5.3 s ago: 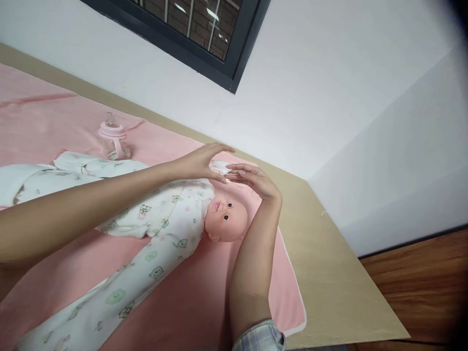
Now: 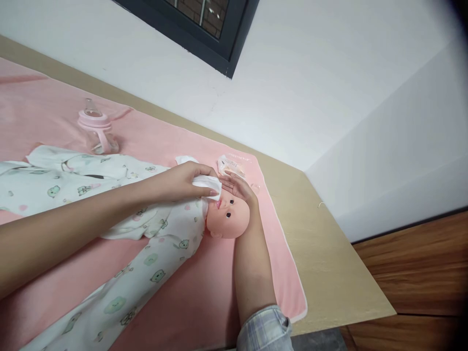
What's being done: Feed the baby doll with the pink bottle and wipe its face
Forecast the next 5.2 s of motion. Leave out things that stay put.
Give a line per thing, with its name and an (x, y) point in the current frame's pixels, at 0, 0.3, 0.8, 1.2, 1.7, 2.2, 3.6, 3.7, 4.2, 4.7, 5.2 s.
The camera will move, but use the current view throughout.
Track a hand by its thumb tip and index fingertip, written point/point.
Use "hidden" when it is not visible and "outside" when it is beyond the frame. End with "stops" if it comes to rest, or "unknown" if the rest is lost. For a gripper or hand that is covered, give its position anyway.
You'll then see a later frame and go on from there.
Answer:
white wipe: (209, 185) (208, 193) (211, 197) (210, 196) (211, 192) (213, 191) (205, 177) (203, 174) (194, 159) (241, 157) (238, 173)
left hand: (218, 192)/(219, 189) (211, 199)/(216, 201) (211, 200)/(217, 203) (208, 196)/(217, 201) (207, 192)/(218, 198) (218, 194)/(223, 195) (210, 179)/(216, 165) (207, 173)/(209, 164) (202, 158)/(200, 156) (163, 105)/(165, 108) (81, 46)/(98, 61)
right hand: (230, 175)/(227, 173) (229, 176)/(226, 173) (230, 176)/(226, 173) (230, 176)/(226, 173) (230, 175)/(226, 173) (230, 175)/(226, 173) (236, 173)/(232, 169) (240, 170)/(235, 166) (207, 168)/(205, 160) (247, 159)/(249, 163) (246, 168)/(251, 168)

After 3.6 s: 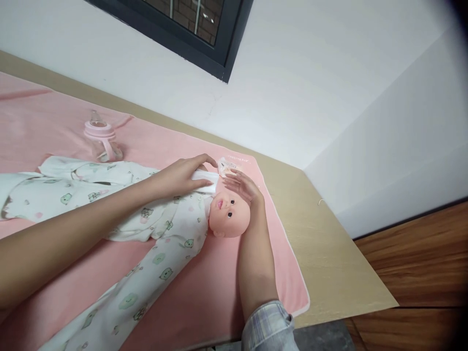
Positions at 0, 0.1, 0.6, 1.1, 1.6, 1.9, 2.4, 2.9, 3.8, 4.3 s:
pink baby bottle: (102, 139) (102, 139) (102, 139) (102, 139) (102, 139) (102, 139) (102, 139) (99, 140) (154, 124) (181, 152)
clear bottle cap: (254, 187) (254, 187) (254, 187) (254, 187) hidden hidden hidden (254, 187) (281, 161) (205, 136)
white wipe: (206, 179) (204, 176) (195, 163) (240, 159) (238, 174) (236, 164) (237, 166) (237, 166) (237, 166) hidden
left hand: (211, 181)/(216, 168) (208, 175)/(210, 167) (202, 161)/(200, 159) (165, 114)/(167, 116) (90, 65)/(104, 77) (90, 62)/(109, 80) (108, 108)/(86, 89) (99, 151)/(98, 130) (156, 135)/(157, 105) (184, 165)/(194, 129)
right hand: (236, 174)/(232, 170) (239, 171)/(235, 167) (207, 171)/(206, 163) (246, 160)/(248, 164) (245, 169)/(250, 169) (243, 169)/(243, 163) (254, 174)/(251, 170) (251, 186)/(259, 180) (272, 157)/(285, 154) (190, 144)/(211, 115)

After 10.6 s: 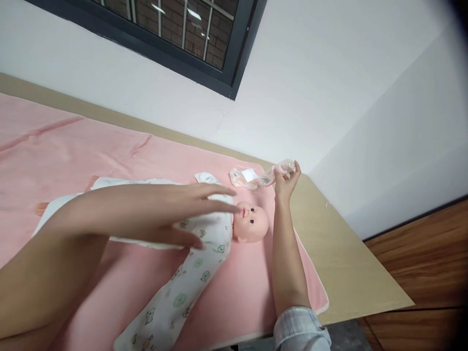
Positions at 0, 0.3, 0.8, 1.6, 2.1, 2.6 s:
pink baby bottle: (273, 174) (245, 169) (219, 175) (162, 160) (152, 163) (148, 161)
clear bottle cap: (287, 167) (262, 155) (248, 161) (267, 194) stops
left hand: (207, 238)/(233, 204) (222, 181)/(229, 150) (224, 189)/(231, 156) (164, 169)/(162, 152) (155, 170)/(152, 156) (146, 168)/(142, 148)
right hand: (278, 169)/(296, 162) (250, 166)/(272, 144) (230, 175)/(258, 142) (263, 195)/(273, 189) (268, 189)/(273, 189) (276, 189)/(275, 188)

